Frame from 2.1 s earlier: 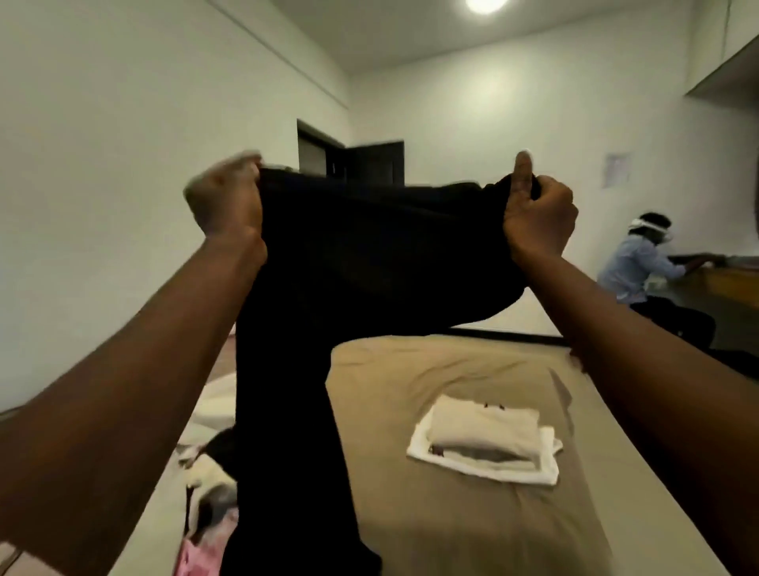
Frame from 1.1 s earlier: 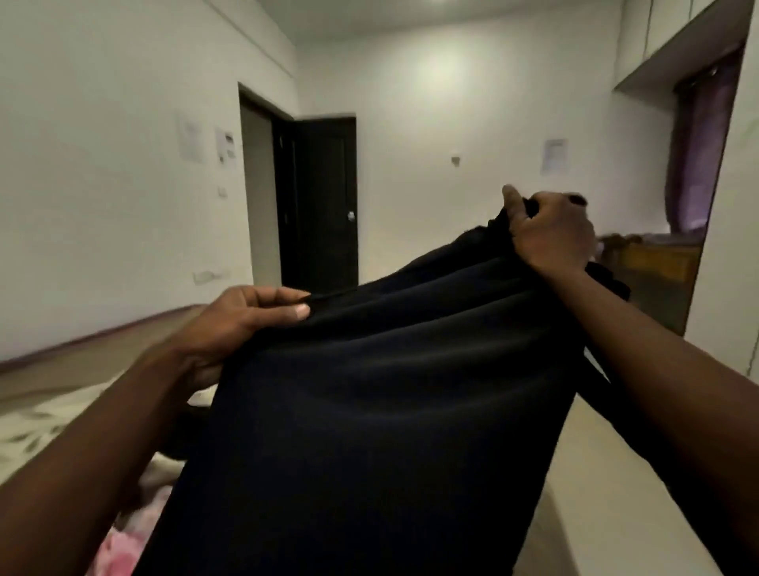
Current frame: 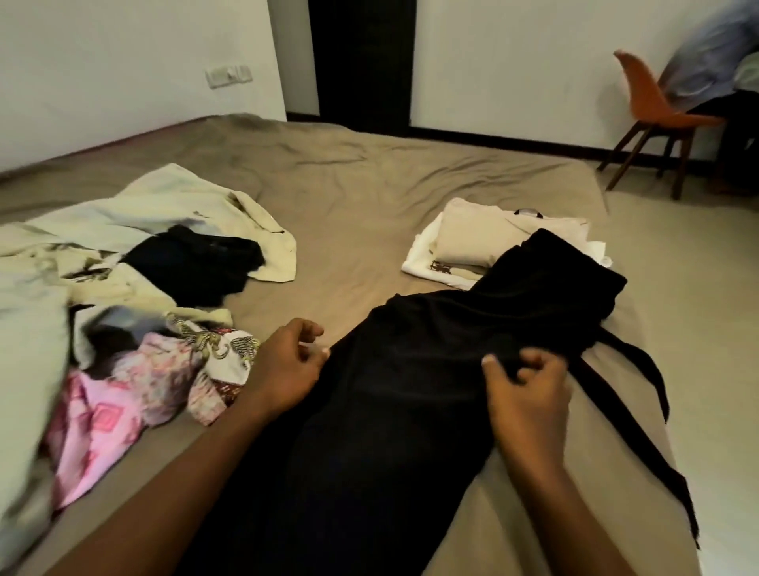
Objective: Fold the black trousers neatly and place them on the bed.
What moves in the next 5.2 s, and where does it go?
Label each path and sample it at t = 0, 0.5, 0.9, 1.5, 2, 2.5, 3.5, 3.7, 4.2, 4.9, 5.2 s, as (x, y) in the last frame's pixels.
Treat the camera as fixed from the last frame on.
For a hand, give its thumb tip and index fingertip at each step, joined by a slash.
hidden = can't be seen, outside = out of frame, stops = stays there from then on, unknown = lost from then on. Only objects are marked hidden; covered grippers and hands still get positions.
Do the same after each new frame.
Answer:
black trousers: (403, 398) (335, 455) (335, 472) (338, 440) (350, 439) (345, 448) (344, 414) (342, 392) (635, 176) (448, 318) (431, 378)
left hand: (327, 348)/(322, 333) (245, 398)/(244, 415) (263, 422)/(243, 394) (288, 364)/(273, 380) (323, 385)/(304, 378) (313, 396)/(314, 404) (277, 303)/(285, 326) (224, 168)/(217, 189) unknown
right hand: (490, 354)/(522, 352) (428, 460)/(443, 490) (423, 475)/(430, 484) (403, 466)/(435, 518) (404, 470)/(413, 480) (403, 463)/(396, 480) (445, 402)/(455, 398) (535, 276)/(527, 267) unknown

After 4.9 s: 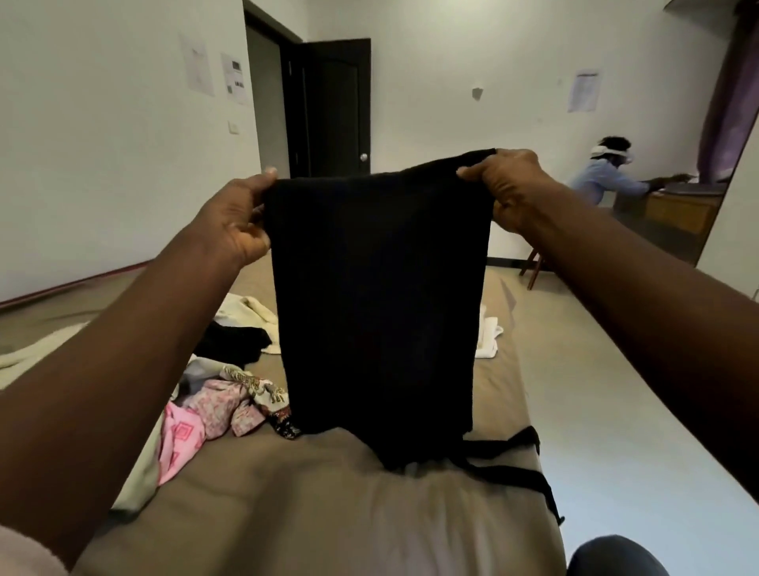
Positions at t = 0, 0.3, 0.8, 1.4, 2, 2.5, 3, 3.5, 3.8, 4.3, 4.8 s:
black trousers: (379, 309) (377, 332) (390, 294) (327, 307) (353, 434) (352, 399) (348, 400) (347, 404) (338, 404) stops
left hand: (283, 176)/(284, 187) (289, 182)/(290, 205) (273, 135)/(254, 125) (216, 68)/(205, 47) (304, 331)/(306, 325) (312, 387)/(312, 375) (271, 464)/(285, 442) (299, 430)/(289, 430) (270, 404)/(273, 403) (261, 442)/(249, 449) (263, 426)/(265, 430)
right hand: (455, 181)/(463, 170) (459, 177)/(463, 184) (494, 114)/(486, 104) (445, 68)/(444, 61) (400, 327)/(396, 322) (394, 376)/(391, 366) (379, 486)/(379, 480) (415, 429)/(419, 429) (407, 405)/(401, 402) (381, 436)/(401, 456) (392, 408)/(401, 412)

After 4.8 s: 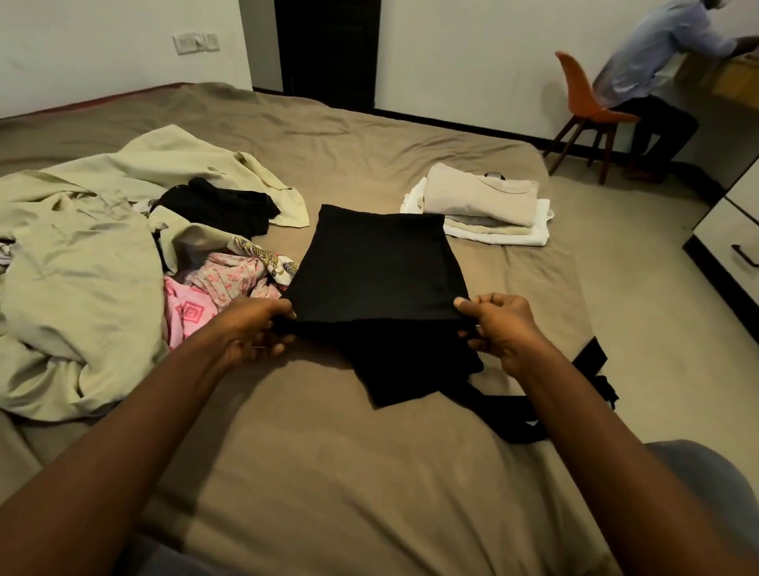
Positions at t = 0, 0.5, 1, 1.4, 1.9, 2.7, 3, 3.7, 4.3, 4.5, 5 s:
black trousers: (379, 291) (395, 307) (397, 309) (396, 307) (386, 298) (380, 309) (387, 310) (391, 310) (387, 323) (388, 322) (385, 332)
left hand: (293, 314)/(295, 318) (349, 373)/(337, 373) (485, 401)/(477, 353) (469, 386)/(470, 335) (486, 347)/(476, 341) (306, 317)/(310, 316) (337, 293)/(318, 273) (377, 357)/(374, 324) (379, 357)/(371, 321) (391, 354)/(375, 317) (405, 272)/(392, 279)
right hand: (453, 301)/(464, 307) (505, 347)/(511, 347) (498, 365)/(509, 353) (544, 351)/(558, 342) (520, 380)/(524, 358) (446, 384)/(438, 350) (462, 359)/(460, 361) (492, 257)/(480, 257) (450, 171)/(456, 178) (445, 212)/(455, 214) (438, 235)/(435, 235)

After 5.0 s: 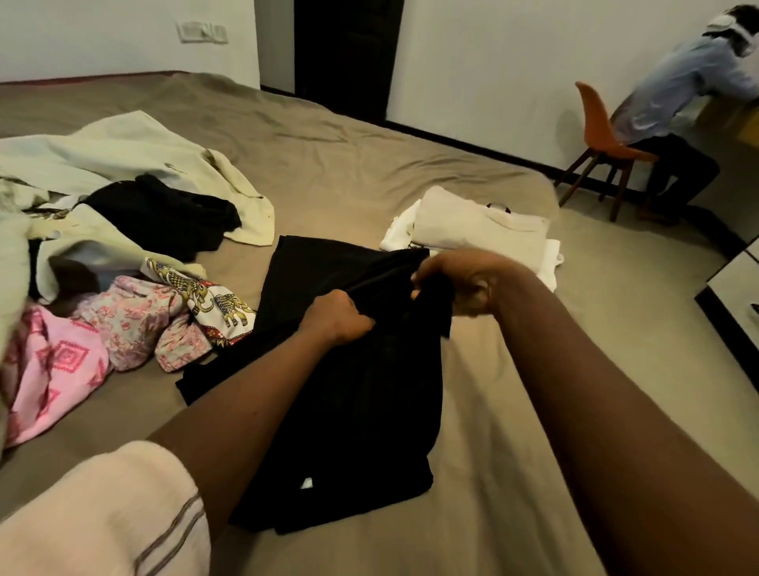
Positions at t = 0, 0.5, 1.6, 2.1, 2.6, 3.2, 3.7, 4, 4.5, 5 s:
black trousers: (350, 380) (336, 378) (330, 350) (358, 380) (358, 380) (351, 373) (358, 402) (363, 416) (355, 435) (354, 424)
left hand: (374, 319)/(356, 326) (335, 315)/(303, 283) (483, 405)/(458, 380) (400, 388)/(395, 382) (355, 300)/(348, 297) (315, 254)/(320, 240) (272, 307)/(279, 292) (237, 502)/(255, 481) (346, 379)/(333, 336) (303, 410)/(269, 417)
right hand: (415, 282)/(412, 282) (391, 364)/(395, 379) (451, 379)/(418, 404) (446, 398)/(482, 412) (447, 304)/(459, 292) (398, 270)/(406, 253) (472, 328)/(472, 313) (491, 505)/(477, 487) (350, 386)/(350, 348) (406, 423)/(436, 423)

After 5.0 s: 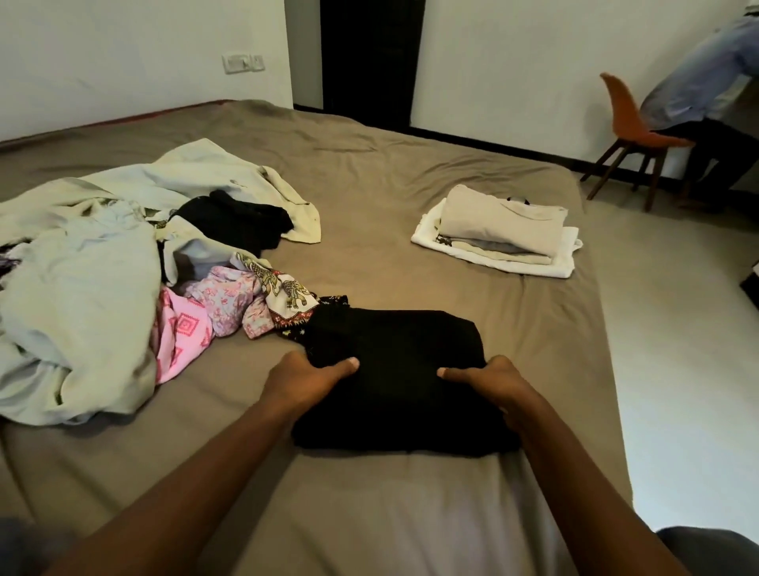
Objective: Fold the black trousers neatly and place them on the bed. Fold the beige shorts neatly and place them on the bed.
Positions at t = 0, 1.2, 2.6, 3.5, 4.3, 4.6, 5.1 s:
black trousers: (397, 380) (370, 181) (358, 209) stops
beige cargo shorts: (81, 321) hidden (30, 282) hidden (341, 401) (331, 396) (309, 363)
pink cloth with square pattern: (181, 333) (181, 333) (181, 333) (411, 282) (388, 301) stops
left hand: (360, 359)/(333, 369) (342, 153)/(337, 150) (109, 251)/(98, 229) unknown
right hand: (440, 372)/(464, 375) (396, 180)/(404, 181) (127, 182)/(118, 223) unknown

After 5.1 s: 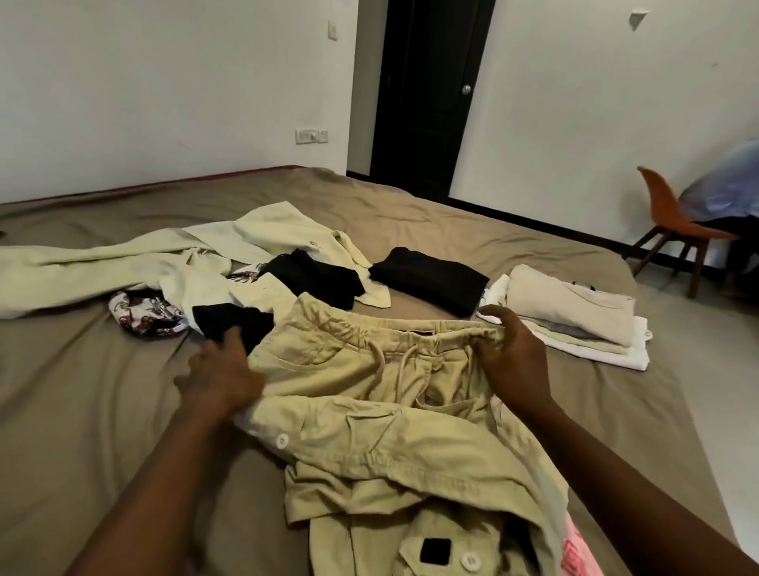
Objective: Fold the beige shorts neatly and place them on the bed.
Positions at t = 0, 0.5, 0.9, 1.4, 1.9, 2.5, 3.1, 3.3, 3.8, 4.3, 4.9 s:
beige cargo shorts: (409, 439) (411, 441) (400, 439) (410, 463) (421, 487) (430, 490) (463, 360) (572, 261) outside (573, 253) (680, 190)
left hand: (264, 384)/(237, 347) (346, 339)/(312, 351) (327, 331)/(299, 330) (380, 359)/(366, 336) (396, 401)/(384, 397) (380, 366)/(355, 362) (475, 124)/(466, 126) outside unknown
right hand: (476, 337)/(478, 313) (468, 336)/(474, 332) (454, 329)/(471, 334) (387, 351)/(402, 360) (393, 397)/(397, 385) (321, 449)/(333, 416) (515, 322)/(489, 368) (646, 233)/(548, 281) outside outside/(651, 316) outside

